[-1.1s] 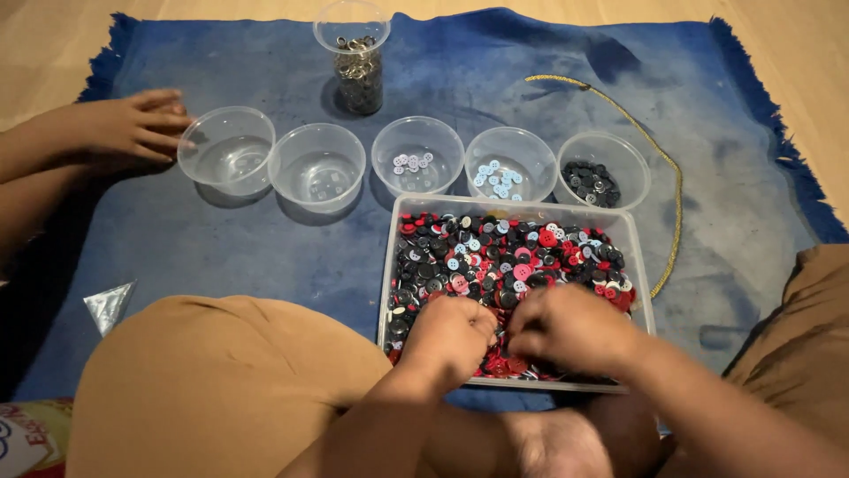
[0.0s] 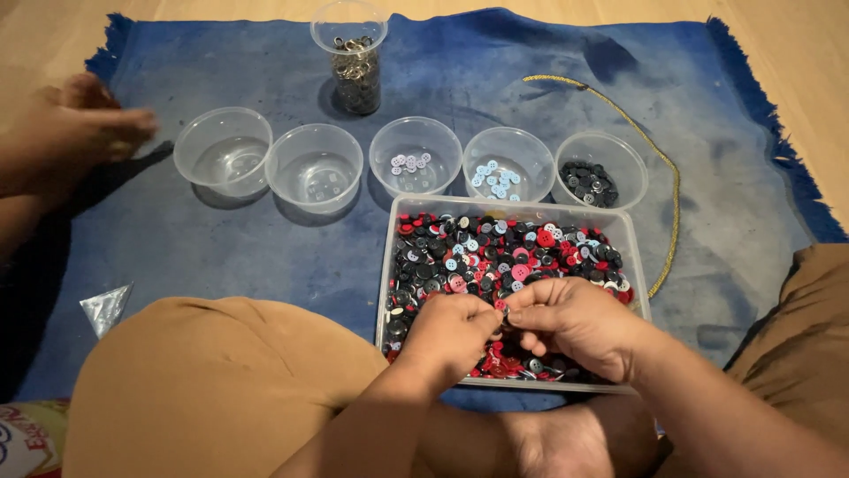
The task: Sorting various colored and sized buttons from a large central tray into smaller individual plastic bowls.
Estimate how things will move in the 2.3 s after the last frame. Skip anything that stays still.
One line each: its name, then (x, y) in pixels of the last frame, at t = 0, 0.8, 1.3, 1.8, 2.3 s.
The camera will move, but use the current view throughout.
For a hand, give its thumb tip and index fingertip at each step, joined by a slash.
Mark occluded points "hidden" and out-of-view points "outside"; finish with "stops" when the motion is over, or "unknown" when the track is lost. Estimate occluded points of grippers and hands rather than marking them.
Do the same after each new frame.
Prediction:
black button: (507, 313) (622, 182) hidden hidden hidden
left hand: (496, 320)/(500, 331) (476, 324)/(479, 328) (478, 331)/(487, 326) (486, 354)/(488, 346) (502, 334)/(501, 330)
right hand: (514, 317)/(510, 313) (635, 177)/(628, 184) (577, 244)/(571, 233) (527, 358)/(523, 352) (530, 312)/(532, 329)

